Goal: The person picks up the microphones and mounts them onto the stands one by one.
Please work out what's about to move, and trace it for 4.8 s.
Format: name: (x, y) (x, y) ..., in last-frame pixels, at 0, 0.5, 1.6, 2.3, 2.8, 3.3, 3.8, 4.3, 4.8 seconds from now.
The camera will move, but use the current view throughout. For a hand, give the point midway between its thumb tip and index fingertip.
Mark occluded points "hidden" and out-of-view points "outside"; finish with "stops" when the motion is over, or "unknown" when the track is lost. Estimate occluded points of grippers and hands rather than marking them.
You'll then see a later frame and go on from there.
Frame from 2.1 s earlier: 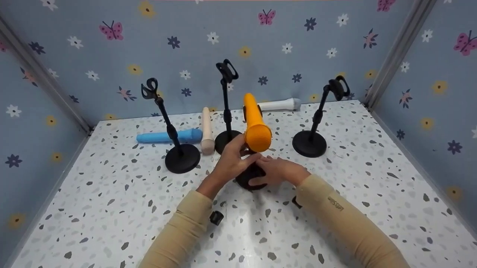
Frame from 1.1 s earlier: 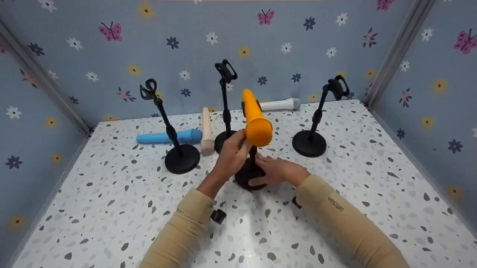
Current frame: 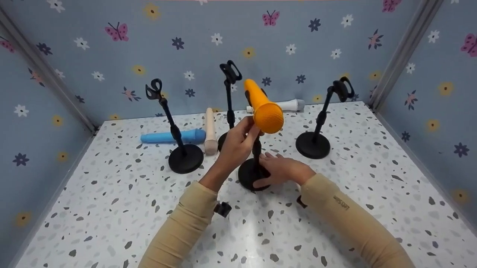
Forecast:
right hand: (250, 165) (249, 159) (252, 143) (249, 144) stops

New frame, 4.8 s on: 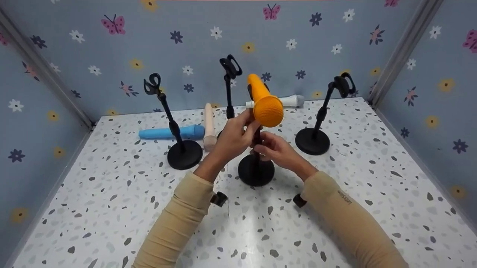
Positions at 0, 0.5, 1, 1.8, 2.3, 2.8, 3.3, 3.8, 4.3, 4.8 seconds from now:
orange microphone: (264, 100) (263, 99) (262, 100) (262, 100) (270, 94) (274, 80) (278, 71) (279, 67) stops
black microphone stand: (256, 147) (257, 146) (257, 146) (257, 145) (263, 139) (267, 127) (273, 117) (272, 114) stops
left hand: (256, 117) (256, 116) (249, 128) (245, 166) (251, 160) unknown
right hand: (248, 140) (248, 140) (249, 142) (255, 167) (262, 161) (264, 148) (268, 139) (267, 134) (271, 131) (276, 110)

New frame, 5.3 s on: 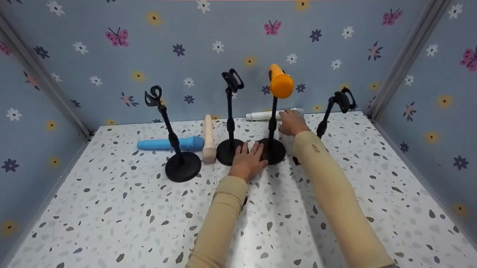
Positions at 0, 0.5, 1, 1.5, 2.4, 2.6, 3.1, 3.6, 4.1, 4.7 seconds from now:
white microphone: (277, 115) (278, 116) (276, 121) (277, 126) (276, 129) (275, 129) (279, 112) (278, 113) (289, 120) (293, 125)
right hand: (275, 117) (276, 118) (276, 119) (284, 130) (280, 136) (278, 133) (277, 101) (274, 95) (277, 102) (276, 125)

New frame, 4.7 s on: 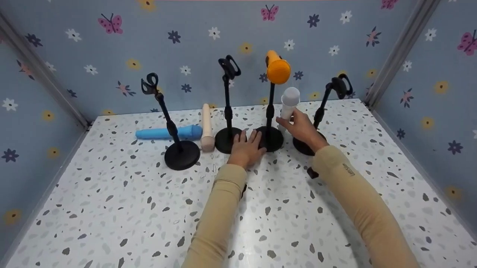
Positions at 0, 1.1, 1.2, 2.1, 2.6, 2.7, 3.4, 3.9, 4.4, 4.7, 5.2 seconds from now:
white microphone: (288, 107) (302, 121) (306, 119) (313, 141) (322, 135) (323, 135) (335, 137) (337, 128) stops
right hand: (273, 113) (284, 123) (287, 123) (305, 139) (311, 137) (312, 138) (323, 137) stops

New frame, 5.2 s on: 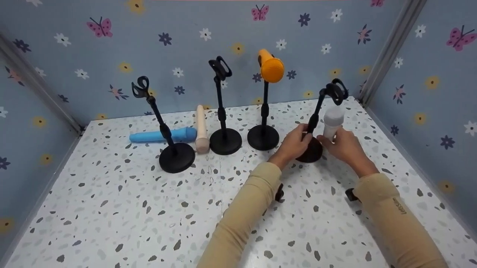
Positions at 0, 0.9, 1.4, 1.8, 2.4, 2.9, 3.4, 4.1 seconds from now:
white microphone: (332, 124) (332, 126) (324, 124) (304, 122) (298, 109) (298, 102) (298, 99) (301, 82)
black microphone stand: (313, 122) (293, 135) (266, 139) (247, 142) stops
left hand: (306, 127) (288, 144) (265, 148) (248, 148) (250, 140) (251, 140) (251, 140) (250, 127)
right hand: (318, 132) (316, 132) (304, 129) (281, 126) (276, 116) (274, 108) (273, 106) (272, 90)

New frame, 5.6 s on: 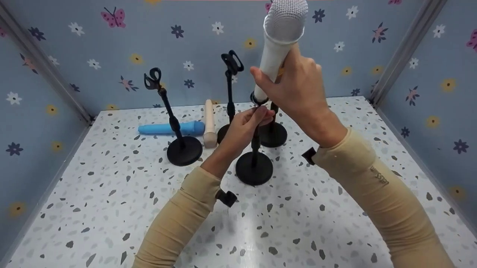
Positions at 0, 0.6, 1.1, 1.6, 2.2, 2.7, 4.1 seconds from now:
white microphone: (276, 48) (265, 78) (273, 84) (271, 87) (270, 87) (268, 92) (265, 90)
left hand: (264, 108) (262, 106) (261, 120) (260, 122) stops
right hand: (258, 58) (248, 90) (254, 84) (252, 87) (250, 88) (248, 93) (251, 89)

